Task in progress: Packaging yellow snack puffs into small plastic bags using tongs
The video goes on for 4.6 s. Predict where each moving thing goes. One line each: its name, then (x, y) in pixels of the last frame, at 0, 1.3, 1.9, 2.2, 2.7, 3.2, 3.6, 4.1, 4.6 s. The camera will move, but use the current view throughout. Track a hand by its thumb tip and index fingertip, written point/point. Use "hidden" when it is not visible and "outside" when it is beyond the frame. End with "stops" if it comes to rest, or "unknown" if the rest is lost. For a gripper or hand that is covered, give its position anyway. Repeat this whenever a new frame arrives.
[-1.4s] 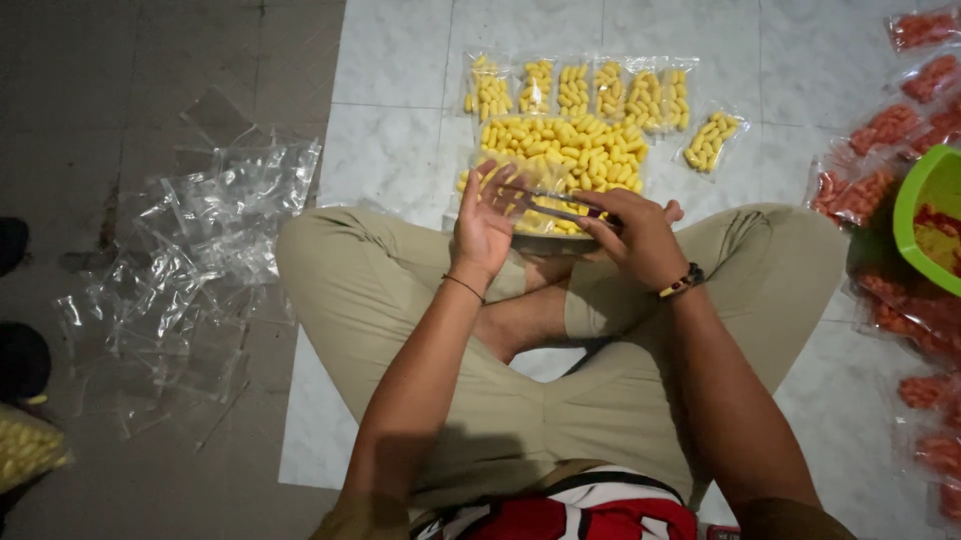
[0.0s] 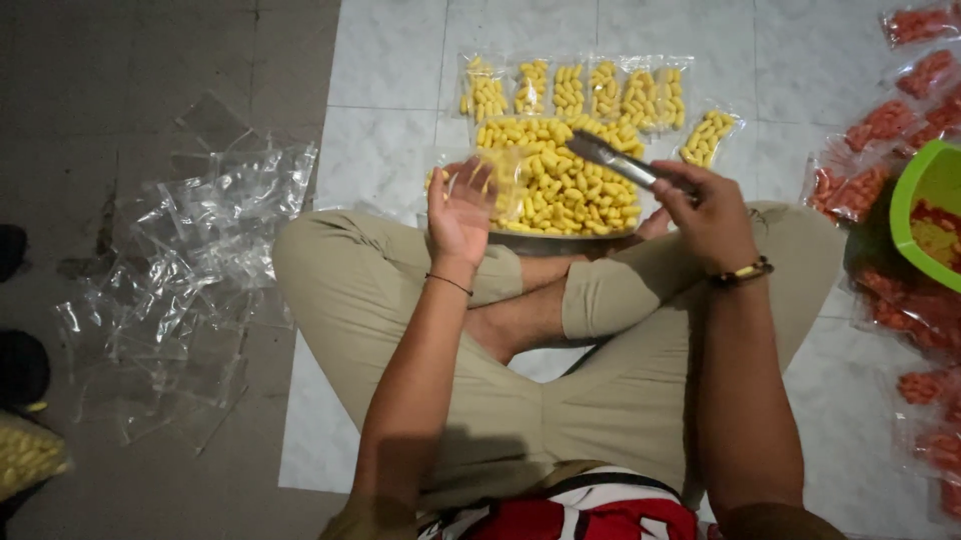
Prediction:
metal tongs: (631, 166) (602, 202) (602, 211) (606, 208) (586, 189) (555, 200) (544, 208) (542, 212) (554, 207)
small clear bag with yellow puffs: (475, 186) (473, 189) (475, 187) (473, 185) (470, 183) (485, 188) (500, 194) stops
left hand: (436, 169)/(458, 165) (437, 170)/(458, 169) (438, 168)/(458, 168) (436, 169)/(457, 168) (434, 171)/(454, 171) (443, 169)/(463, 168) (457, 171)/(479, 170) stops
right hand: (656, 187)/(652, 164) (608, 218)/(614, 192) (618, 222)/(610, 201) (629, 216)/(621, 195) (618, 207)/(615, 178) (580, 218)/(576, 185) (569, 225)/(562, 190) (572, 226)/(561, 195) (583, 226)/(573, 190)

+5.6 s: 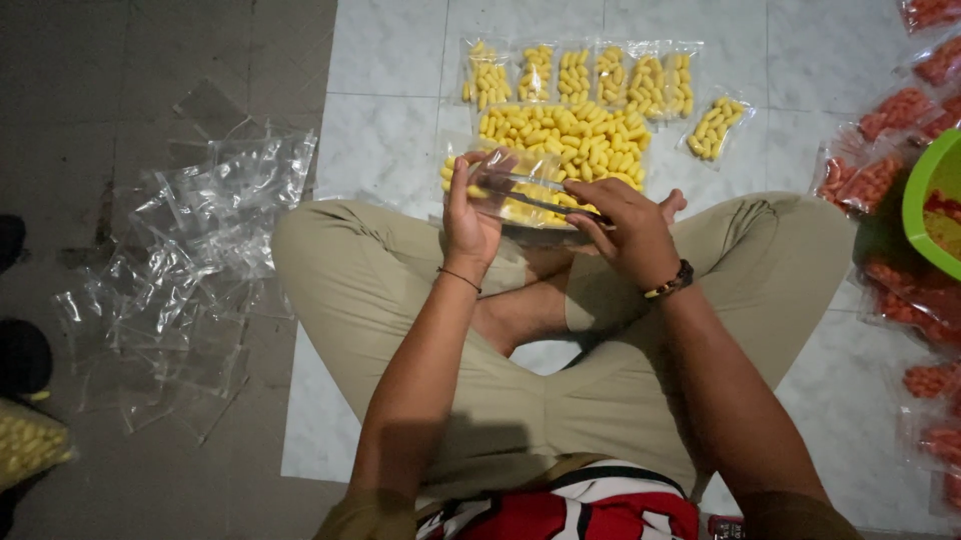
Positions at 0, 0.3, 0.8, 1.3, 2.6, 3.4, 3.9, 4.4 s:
metal tongs: (541, 193) (547, 195) (615, 185) (636, 187) (618, 188) (592, 188) (579, 186) (569, 194)
small clear bag with yellow puffs: (499, 181) (499, 182) (468, 176) (468, 175) (474, 175) (482, 179) (475, 177) (491, 179)
left hand: (457, 161)/(480, 157) (454, 160)/(477, 155) (427, 161)/(450, 153) (425, 160)/(448, 151) (430, 157)/(455, 151) (441, 159)/(462, 156) (438, 160)/(458, 157) (451, 160)/(470, 158)
right hand: (572, 214)/(565, 180) (575, 215)/(568, 180) (643, 205)/(641, 171) (645, 206)/(655, 177) (635, 198)/(639, 176) (623, 199)/(622, 173) (608, 201)/(608, 173) (595, 207)/(594, 179)

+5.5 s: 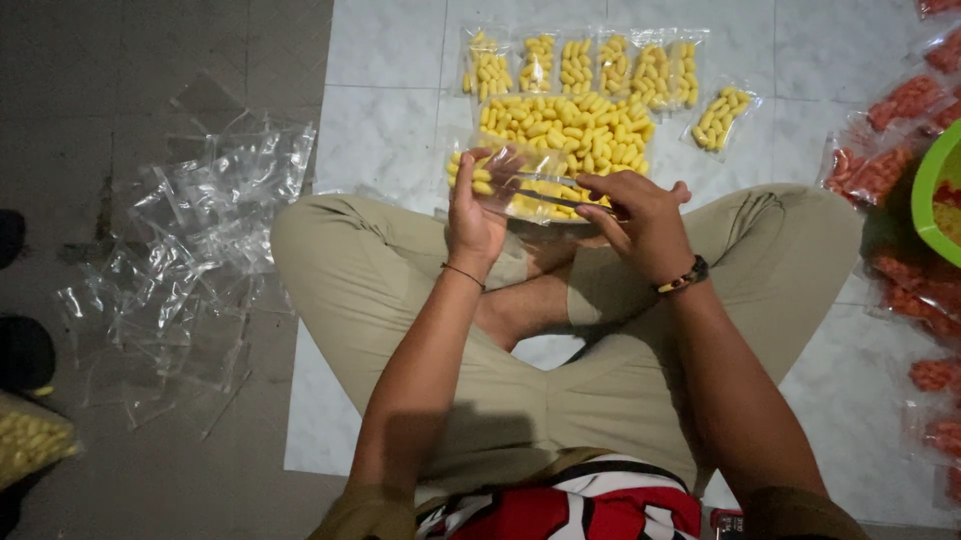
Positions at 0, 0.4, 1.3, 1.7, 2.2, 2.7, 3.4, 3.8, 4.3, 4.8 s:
metal tongs: (553, 191) (557, 190) (626, 170) (630, 181) (609, 199) (601, 201) (616, 191) (620, 187) (623, 176) (607, 183)
small clear bag with yellow puffs: (503, 177) (498, 176) (483, 170) (480, 170) (478, 170) (480, 169) (480, 170) (479, 169) (477, 171) (488, 172)
left hand: (463, 155)/(484, 151) (457, 155)/(477, 150) (440, 153)/(461, 147) (437, 151)/(459, 146) (436, 151)/(459, 147) (436, 151)/(459, 146) (437, 151)/(460, 146) (437, 151)/(460, 146) (436, 152)/(458, 147) (450, 152)/(470, 151)
right hand: (581, 208)/(577, 176) (590, 206)/(586, 172) (660, 193)/(658, 161) (650, 194)/(655, 172) (623, 209)/(622, 188) (625, 207)/(623, 189) (629, 203)/(636, 182) (631, 197)/(637, 180) (660, 186)/(654, 163) (637, 193)/(635, 170)

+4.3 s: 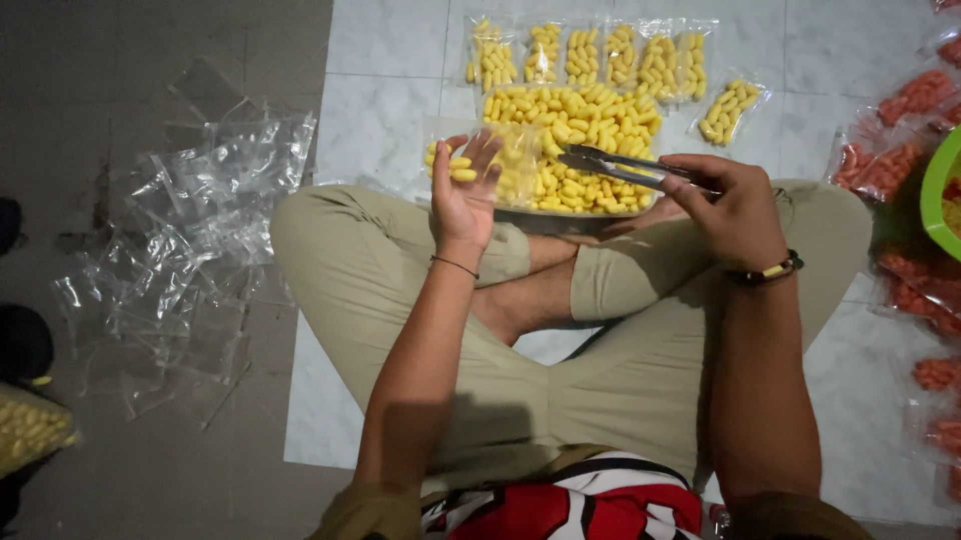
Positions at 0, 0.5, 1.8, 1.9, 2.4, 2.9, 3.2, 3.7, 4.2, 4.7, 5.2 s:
metal tongs: (631, 170) (613, 177) (566, 176) (565, 176) (564, 180) (572, 181) (573, 179) (571, 177) (576, 176) (576, 174) (583, 177)
small clear bag with yellow puffs: (480, 164) (492, 164) (514, 168) (514, 168) (514, 171) (505, 167) (500, 166) (504, 165) (520, 167) stops
left hand: (439, 143)/(462, 139) (454, 143)/(474, 142) (480, 147)/(498, 144) (482, 147)/(499, 145) (487, 150)/(500, 150) (475, 146)/(493, 147) (470, 144)/(489, 145) (476, 144)/(493, 145) (496, 145)/(517, 146) (495, 145)/(511, 144) (508, 152)/(517, 147)
right hand: (668, 180)/(662, 157) (644, 187)/(643, 164) (594, 191)/(595, 165) (594, 193)/(595, 165) (598, 194)/(595, 162) (599, 194)/(597, 165) (599, 194)/(597, 161) (605, 195)/(602, 161) (603, 193)/(603, 160) stops

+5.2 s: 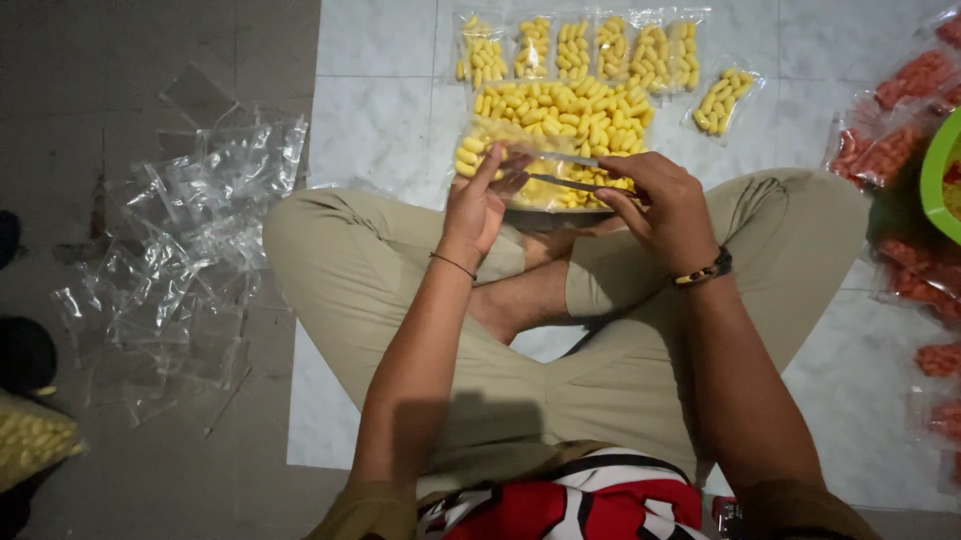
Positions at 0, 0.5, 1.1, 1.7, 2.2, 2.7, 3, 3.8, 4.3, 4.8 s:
metal tongs: (571, 172) (573, 172) (571, 180) (568, 176) (602, 180) (632, 166) (620, 186) (636, 191) (681, 198) (658, 206)
small clear bag with yellow puffs: (510, 164) (503, 163) (506, 163) (494, 159) (443, 167) (451, 167) (461, 167) stops
left hand: (497, 149)/(507, 144) (488, 147)/(500, 140) (455, 144)/(486, 119) (436, 144)/(458, 109) (384, 161)/(406, 122) (391, 161)/(423, 119) (399, 157)/(432, 118) (401, 156)/(430, 121) (407, 154)/(431, 125) (411, 153)/(435, 126)
right hand: (598, 187)/(596, 153) (604, 187)/(601, 155) (592, 193)/(588, 163) (593, 193)/(590, 161) (639, 191)/(636, 165) (644, 177)/(657, 157) (636, 194)/(645, 173) (653, 203)/(660, 182) (694, 212)/(703, 190) (675, 213)/(680, 193)

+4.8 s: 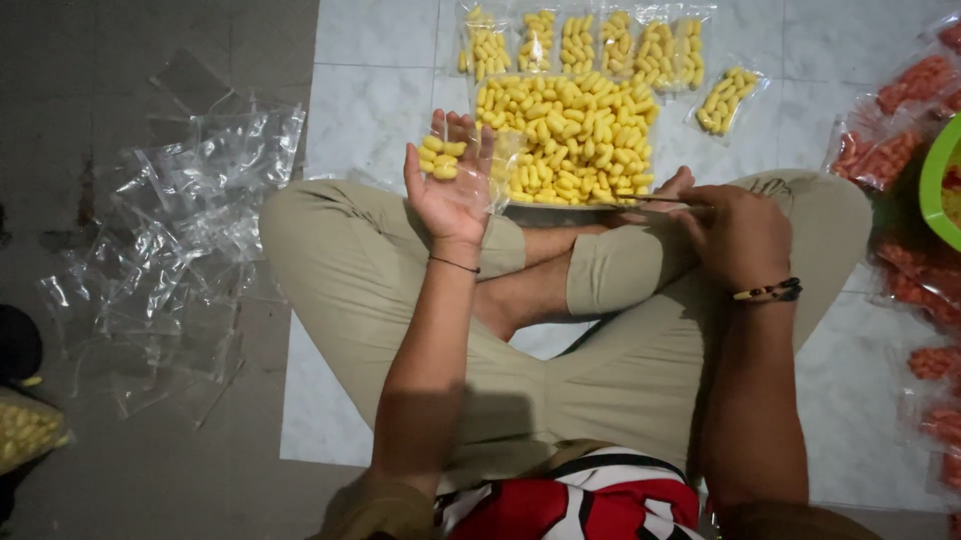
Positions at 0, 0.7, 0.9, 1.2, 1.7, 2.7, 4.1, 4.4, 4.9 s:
metal tongs: (661, 206) (599, 197) (588, 190) (556, 193) (546, 197) (545, 198) (561, 200) stops
small clear bag with yellow puffs: (467, 162) (485, 165) (483, 166) (474, 167) (478, 169) (477, 170) (483, 175) stops
left hand: (413, 146)/(437, 118) (429, 147)/(452, 119) (427, 149)/(449, 118) (419, 151)/(440, 121) (420, 151)/(443, 119) (420, 149)/(440, 117) (425, 150)/(447, 115) (429, 150)/(458, 117) (418, 150)/(444, 113)
right hand: (677, 213)/(683, 193) (632, 212)/(637, 186) (613, 204)/(616, 174) (582, 215)/(587, 184) (570, 222)/(575, 190) (571, 217)/(576, 191) (590, 220)/(592, 196) stops

